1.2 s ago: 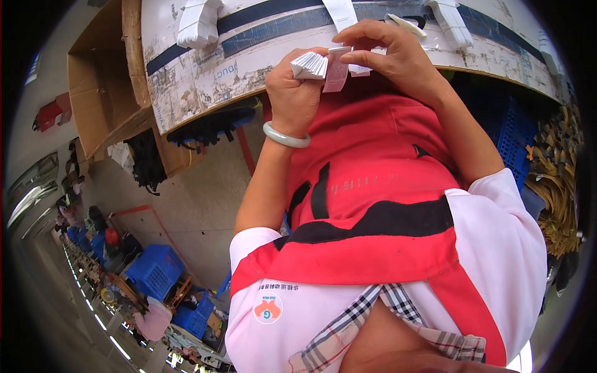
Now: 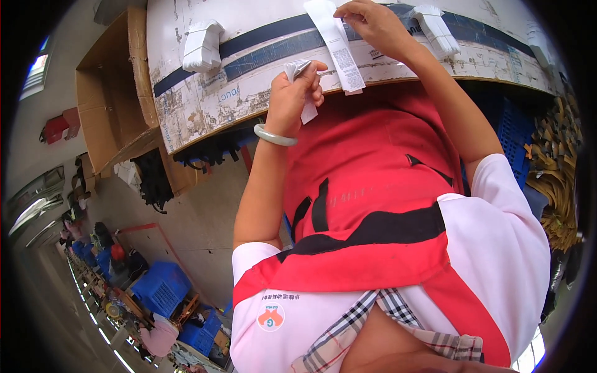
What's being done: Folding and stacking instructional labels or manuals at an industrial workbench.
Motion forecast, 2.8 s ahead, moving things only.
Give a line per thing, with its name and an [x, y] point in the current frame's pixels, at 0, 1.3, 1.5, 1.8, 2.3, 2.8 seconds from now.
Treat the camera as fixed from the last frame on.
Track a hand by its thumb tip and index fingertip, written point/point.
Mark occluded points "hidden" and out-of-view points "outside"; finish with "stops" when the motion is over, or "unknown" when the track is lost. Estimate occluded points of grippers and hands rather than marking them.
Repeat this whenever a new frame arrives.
stack of folded white labels: [298, 72] [317, 76] [308, 78] [311, 79] [313, 85] [320, 106]
white printed label strip: [338, 45] [343, 49] [345, 54] [336, 77] [338, 90] [335, 114]
left hand: [316, 63]/[326, 68] [323, 80]/[334, 73] [317, 78]/[326, 69] [325, 78]/[326, 69] [332, 82]/[328, 73] [336, 81]/[351, 91]
right hand: [346, 21]/[342, 21] [349, 45]/[343, 37] [348, 48]/[342, 40] [347, 68]/[341, 61] [345, 76]/[341, 73] [337, 83]/[334, 85]

